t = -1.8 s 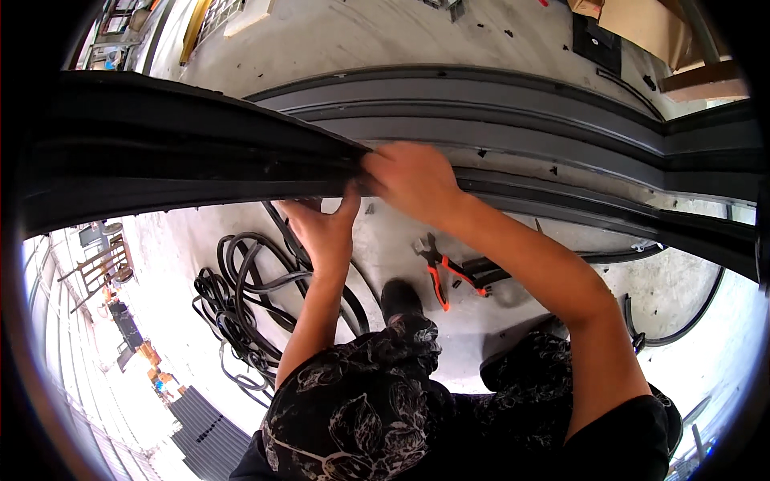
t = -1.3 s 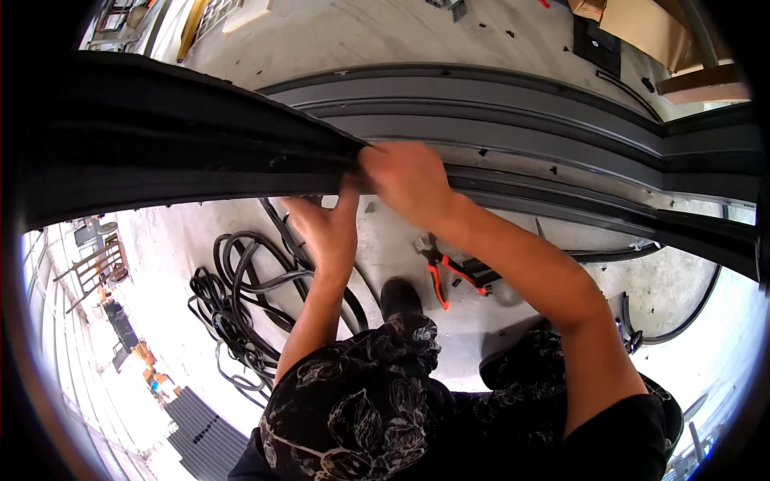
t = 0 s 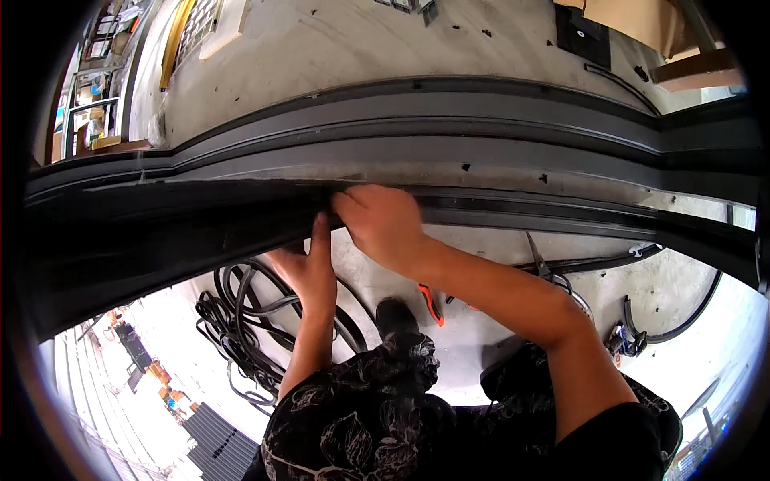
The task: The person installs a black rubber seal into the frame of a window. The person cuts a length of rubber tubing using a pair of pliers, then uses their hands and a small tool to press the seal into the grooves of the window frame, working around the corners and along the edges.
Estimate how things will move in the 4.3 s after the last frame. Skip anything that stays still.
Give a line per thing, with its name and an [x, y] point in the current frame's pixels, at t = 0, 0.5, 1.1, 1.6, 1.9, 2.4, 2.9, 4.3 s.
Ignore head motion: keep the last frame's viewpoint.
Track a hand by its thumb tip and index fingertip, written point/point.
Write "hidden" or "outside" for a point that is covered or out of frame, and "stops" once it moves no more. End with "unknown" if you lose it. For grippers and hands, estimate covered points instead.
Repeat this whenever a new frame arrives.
left hand: [319, 217]/[276, 207] [317, 220]/[278, 210] [315, 211]/[268, 212] [320, 219]/[279, 211] [320, 215]/[275, 215] [321, 213]/[275, 212] [334, 207]/[296, 201] [343, 205]/[303, 201]
right hand: [346, 215]/[348, 211] [343, 221]/[343, 210] [357, 194]/[361, 164] [340, 214]/[322, 176] [337, 211]/[332, 178] [332, 213]/[336, 176] [374, 197]/[382, 180] [376, 196]/[378, 185]

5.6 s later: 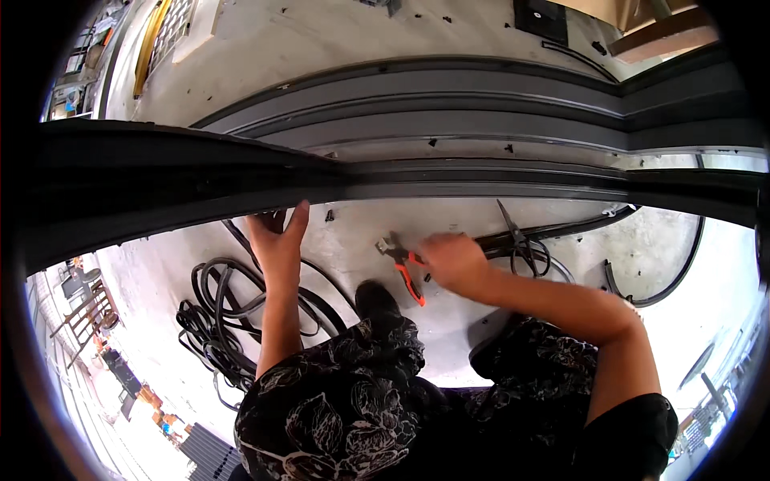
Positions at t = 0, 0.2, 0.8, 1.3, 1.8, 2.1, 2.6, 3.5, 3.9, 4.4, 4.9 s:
black metal scissors: [520, 240] [520, 240] [520, 241] [462, 216] [396, 164] [379, 149] [372, 144] [358, 132] [356, 156] [372, 166] [391, 220]
left hand: [300, 203]/[273, 188] [299, 195]/[268, 184] [301, 197]/[271, 182] [318, 234]/[303, 220] [278, 223]/[281, 221] [227, 227]/[206, 208] [147, 265]/[127, 232] [160, 286]/[126, 206] [157, 286]/[128, 207] [183, 255]/[149, 212] [217, 229]/[185, 208]
right hand: [425, 248]/[423, 242] [416, 274]/[417, 268] [532, 262]/[527, 229] [445, 239]/[454, 212] [365, 177]/[376, 164] [346, 169]/[357, 158] [323, 189]/[332, 174] [311, 161]/[320, 167] [312, 172]/[321, 179] [339, 175]/[350, 172] [375, 242]/[372, 224]

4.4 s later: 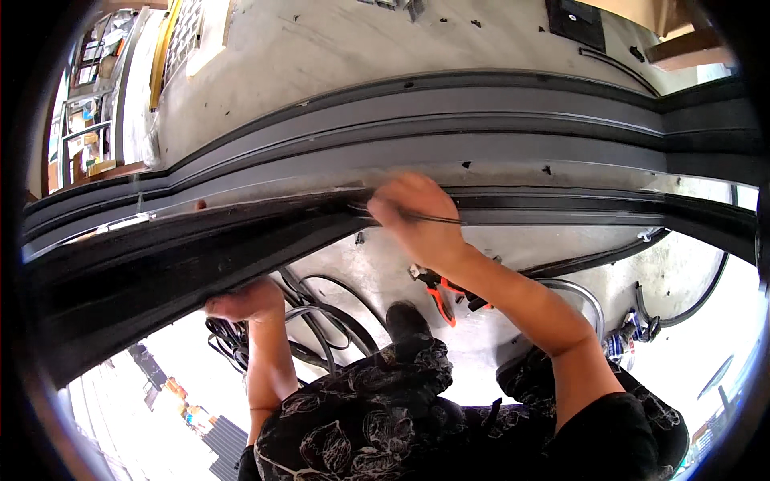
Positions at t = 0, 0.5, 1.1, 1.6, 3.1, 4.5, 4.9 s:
black metal scissors: [405, 216] [424, 252] [419, 289] [389, 283] hidden hidden hidden
left hand: [209, 306]/[168, 256] [241, 272]/[206, 248] [274, 265]/[250, 247] [368, 282]/[369, 260] [138, 303]/[120, 250] [139, 333]/[135, 218] [189, 302]/[160, 266]
right hand: [368, 210]/[380, 203] [407, 272]/[403, 250] [432, 313]/[422, 288] [395, 291]/[409, 284] [377, 215]/[401, 206] [403, 209]/[403, 205] [373, 247]/[355, 227]

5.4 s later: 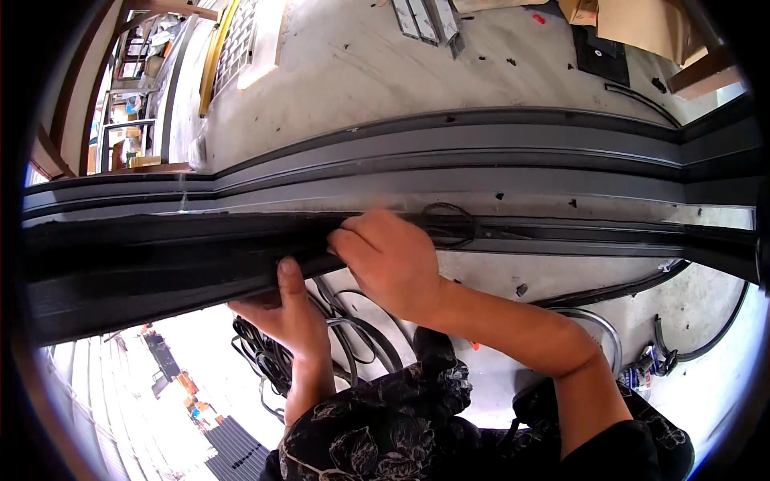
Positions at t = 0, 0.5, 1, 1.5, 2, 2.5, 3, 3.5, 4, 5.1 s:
left hand: [281, 258]/[228, 254] [282, 252]/[234, 249] [282, 255]/[237, 252] [280, 251]/[240, 248] [245, 250]/[202, 255] [208, 263]/[176, 261] [170, 268]/[147, 269] [134, 266]/[124, 267] [106, 268]/[107, 262] [236, 255]/[190, 252]
right hand: [348, 256]/[342, 241] [348, 246]/[345, 234] [315, 245]/[300, 183] [294, 251]/[286, 198] [268, 253]/[266, 203] [234, 256]/[221, 207] [199, 265]/[181, 203] [163, 261]/[153, 207] [132, 260]/[117, 196] [306, 251]/[303, 209]

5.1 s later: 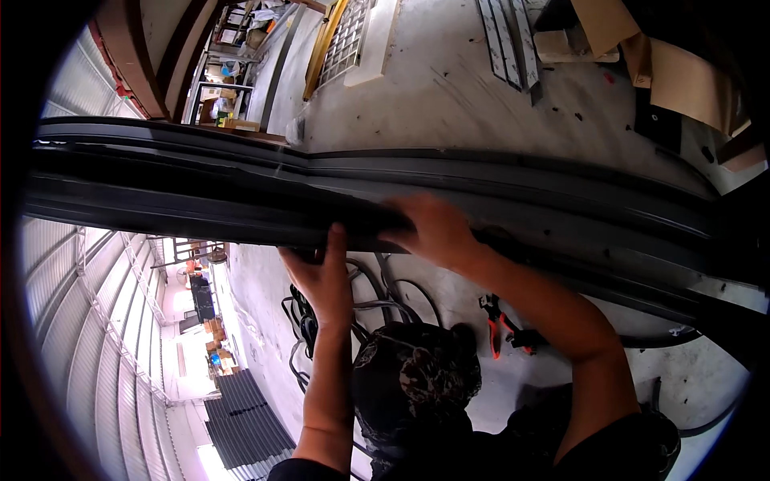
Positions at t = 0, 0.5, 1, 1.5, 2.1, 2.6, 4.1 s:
left hand: [336, 226]/[297, 215] [391, 241]/[358, 229] [388, 238]/[352, 228] [404, 236]/[357, 225] [414, 236]/[373, 228] [424, 236]/[378, 228] [391, 221]/[338, 214]
right hand: [383, 237]/[389, 206] [402, 238]/[403, 212] [404, 239]/[412, 215] [414, 238]/[420, 217] [418, 239]/[430, 221] [428, 237]/[432, 218] [503, 262]/[500, 249]

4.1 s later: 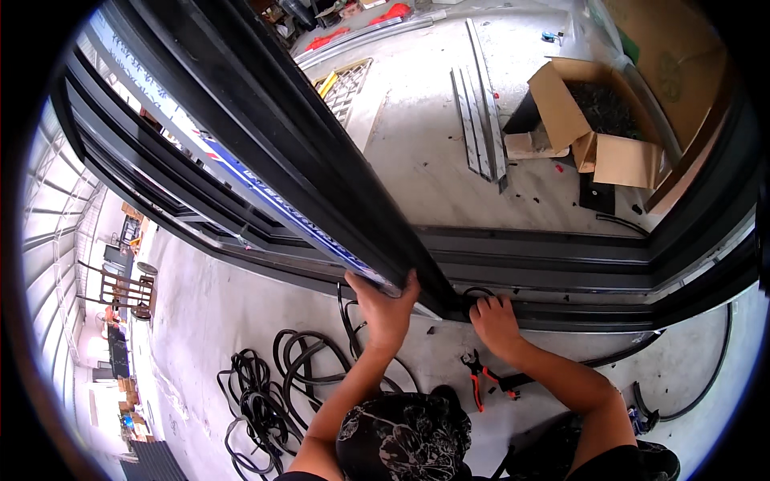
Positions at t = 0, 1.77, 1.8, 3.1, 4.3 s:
cut length of black rubber seal: [608, 358] [616, 363] [621, 365] [659, 369] [623, 384]
left hand: [412, 270]/[355, 262] [376, 269]/[346, 257] [376, 270]/[347, 257] [579, 365]/[591, 334] [548, 281]/[544, 268]
right hand: [481, 321]/[477, 310] [560, 379]/[560, 373] [565, 378]/[566, 372] [591, 367]/[605, 350] [680, 367]/[669, 375]

